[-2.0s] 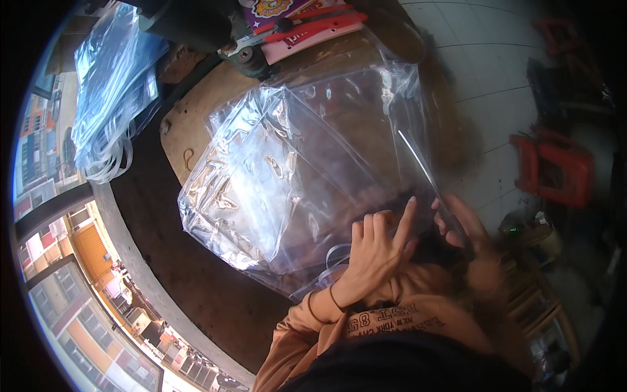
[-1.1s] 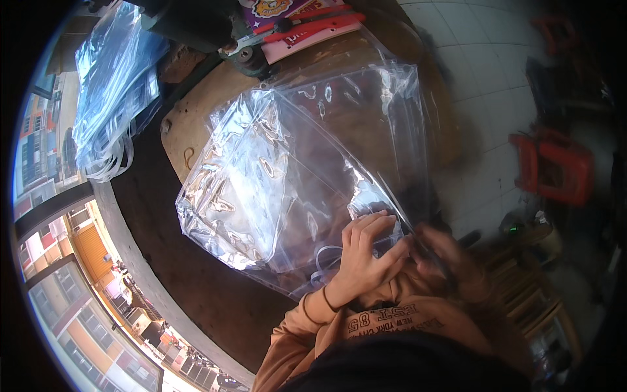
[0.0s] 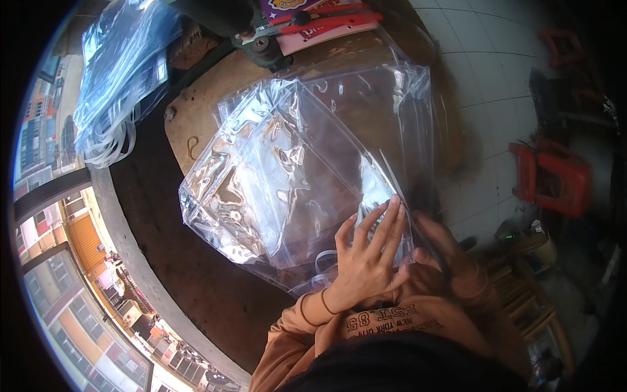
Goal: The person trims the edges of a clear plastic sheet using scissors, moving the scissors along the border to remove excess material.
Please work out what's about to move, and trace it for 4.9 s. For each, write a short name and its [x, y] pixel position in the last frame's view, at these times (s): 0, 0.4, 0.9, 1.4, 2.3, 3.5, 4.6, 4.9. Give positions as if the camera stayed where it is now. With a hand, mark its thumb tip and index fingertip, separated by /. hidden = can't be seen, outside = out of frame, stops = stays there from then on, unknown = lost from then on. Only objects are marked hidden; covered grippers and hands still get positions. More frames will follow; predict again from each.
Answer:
left hand: [408, 258]/[398, 211] [406, 254]/[398, 207] [398, 257]/[401, 211] [398, 263]/[403, 216] [401, 262]/[404, 217] [395, 272]/[413, 226] [399, 273]/[413, 229] [396, 270]/[408, 227]

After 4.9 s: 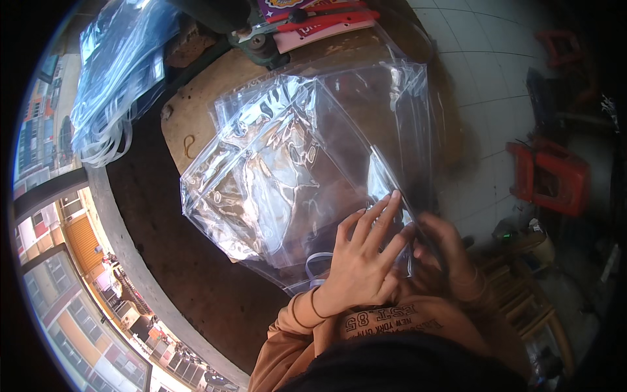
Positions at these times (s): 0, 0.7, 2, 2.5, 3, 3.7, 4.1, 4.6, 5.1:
large black-handled scissors: [409, 210] [419, 195] [430, 180] [421, 182] [422, 183] [456, 170] [366, 198] [494, 222] [497, 231]
clear plastic bag with handles: [296, 189] [284, 184] [291, 180] [285, 192] [284, 204] [303, 190] [281, 210] [344, 172] [361, 177]
left hand: [393, 268]/[406, 225] [366, 276]/[366, 234] [350, 174]/[352, 179] [323, 195]/[317, 215] [324, 203]/[321, 216] [227, 262]/[210, 254] [253, 299]/[267, 294] [394, 287]/[389, 286] [384, 308]/[391, 298]
right hand: [413, 245]/[410, 228] [389, 269]/[405, 203] [412, 234]/[418, 201] [410, 234]/[414, 199] [412, 234]/[416, 201] [435, 205]/[446, 177] [366, 250]/[367, 203] [421, 331]/[451, 211] [428, 314]/[454, 238]

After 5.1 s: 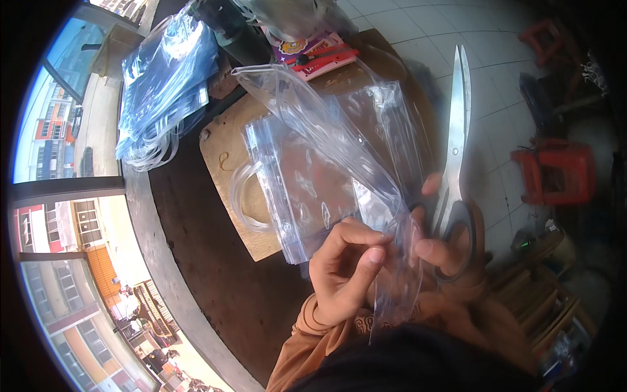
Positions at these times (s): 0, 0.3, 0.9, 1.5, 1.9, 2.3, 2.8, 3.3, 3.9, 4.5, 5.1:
large black-handled scissors: [454, 167] [465, 182] [475, 193] [466, 150] [451, 82] [437, 65] [425, 84] [416, 93] [330, 122] [379, 76] [399, 114]
clear plastic bag with handles: [358, 171] [369, 171] [392, 173] [377, 159] [359, 144] [346, 140] [330, 146] [334, 143] [259, 169] [286, 170] [292, 173]
left hand: [378, 251]/[381, 239] [382, 267]/[378, 253] [373, 277]/[371, 254] [403, 308]/[376, 253] [373, 244]/[348, 230] [373, 224]/[349, 207] [274, 227]/[285, 236] [287, 239]/[307, 235] [362, 363]/[330, 343] [317, 165]/[311, 167] [402, 233]/[386, 185]
right hand: [416, 248]/[425, 186] [423, 253]/[430, 193] [440, 250]/[448, 192] [430, 227]/[431, 156] [425, 170]/[417, 105] [422, 166]/[404, 101] [379, 189]/[388, 113] [391, 185]/[390, 120] [342, 251]/[310, 168] [359, 176]/[356, 103] [383, 172]/[385, 129]

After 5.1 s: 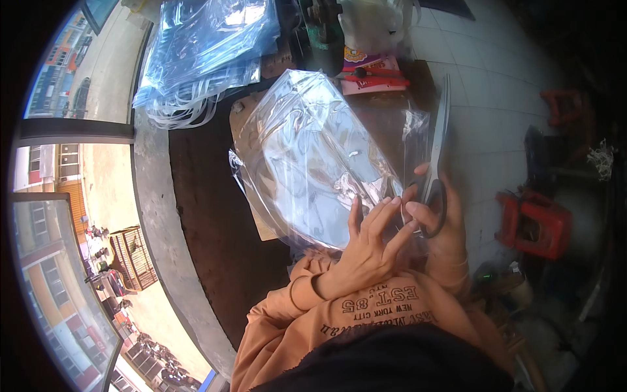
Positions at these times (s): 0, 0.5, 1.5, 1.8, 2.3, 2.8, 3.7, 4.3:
large black-handled scissors: [435, 165] [438, 215] [441, 205] [436, 206] [413, 211] [399, 191] [386, 161] [385, 160]
left hand: [403, 248]/[408, 214] [396, 252]/[405, 217] [396, 170]/[379, 137] [385, 174]/[383, 143] [391, 216]/[399, 204] [389, 226]/[398, 210] [375, 185]/[363, 143] [376, 184]/[364, 143]
right hand: [411, 205]/[418, 169] [454, 242]/[425, 231] [445, 221]/[428, 218] [435, 224]/[420, 217] [418, 233]/[411, 231] [408, 211]/[397, 213] [391, 180]/[388, 175] [390, 178]/[388, 175]

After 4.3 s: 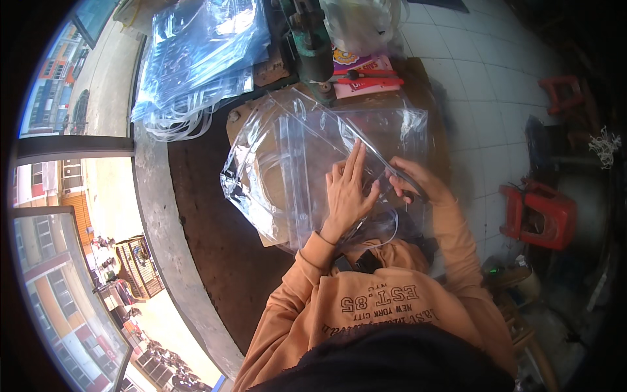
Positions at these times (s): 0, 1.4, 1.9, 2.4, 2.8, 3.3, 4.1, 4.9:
large black-handled scissors: [382, 161] [366, 153] [414, 229] [432, 250] [422, 234] [429, 225] [428, 210] [436, 222]
clear plastic bag with handles: [306, 174] [302, 180] [315, 194] [342, 190] [341, 182] [344, 174] [343, 173] [366, 167]
left hand: [374, 185]/[360, 145] [344, 165]/[342, 135] [365, 227]/[362, 211] [373, 220]/[384, 204] [394, 213]/[397, 168] [395, 184]/[408, 106] [404, 172]/[402, 100] [415, 175]/[401, 162]
right hand: [388, 179]/[386, 176] [368, 179]/[370, 160] [426, 293]/[410, 245] [439, 306]/[429, 259] [431, 293]/[424, 250] [426, 282]/[423, 236] [428, 267]/[422, 230] [433, 295]/[431, 240]

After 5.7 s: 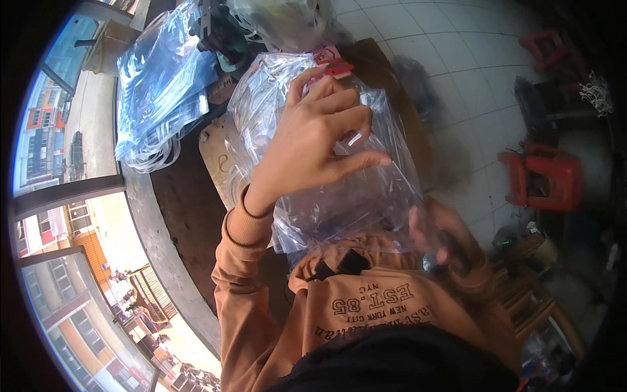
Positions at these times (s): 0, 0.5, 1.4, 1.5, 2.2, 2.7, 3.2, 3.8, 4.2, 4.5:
large black-handled scissors: [423, 206] [420, 202] [420, 200] [419, 201] [416, 205] [410, 198] [414, 194] [413, 200] [405, 194] [418, 182]
left hand: [381, 165]/[345, 140] [393, 171]/[357, 142] [393, 169]/[352, 143] [391, 168]/[350, 142] [388, 156]/[357, 80] [384, 146]/[358, 88] [384, 140]/[356, 88] [377, 152]/[348, 127] [375, 142]/[348, 124] [382, 132]/[363, 108]
right hand: [443, 262]/[412, 222] [427, 236]/[414, 218] [423, 262]/[415, 218] [423, 262]/[414, 219] [432, 269]/[414, 225] [402, 258]/[407, 203] [419, 246]/[406, 204] [415, 259]/[407, 210] [400, 257]/[404, 201] [440, 220]/[404, 195]

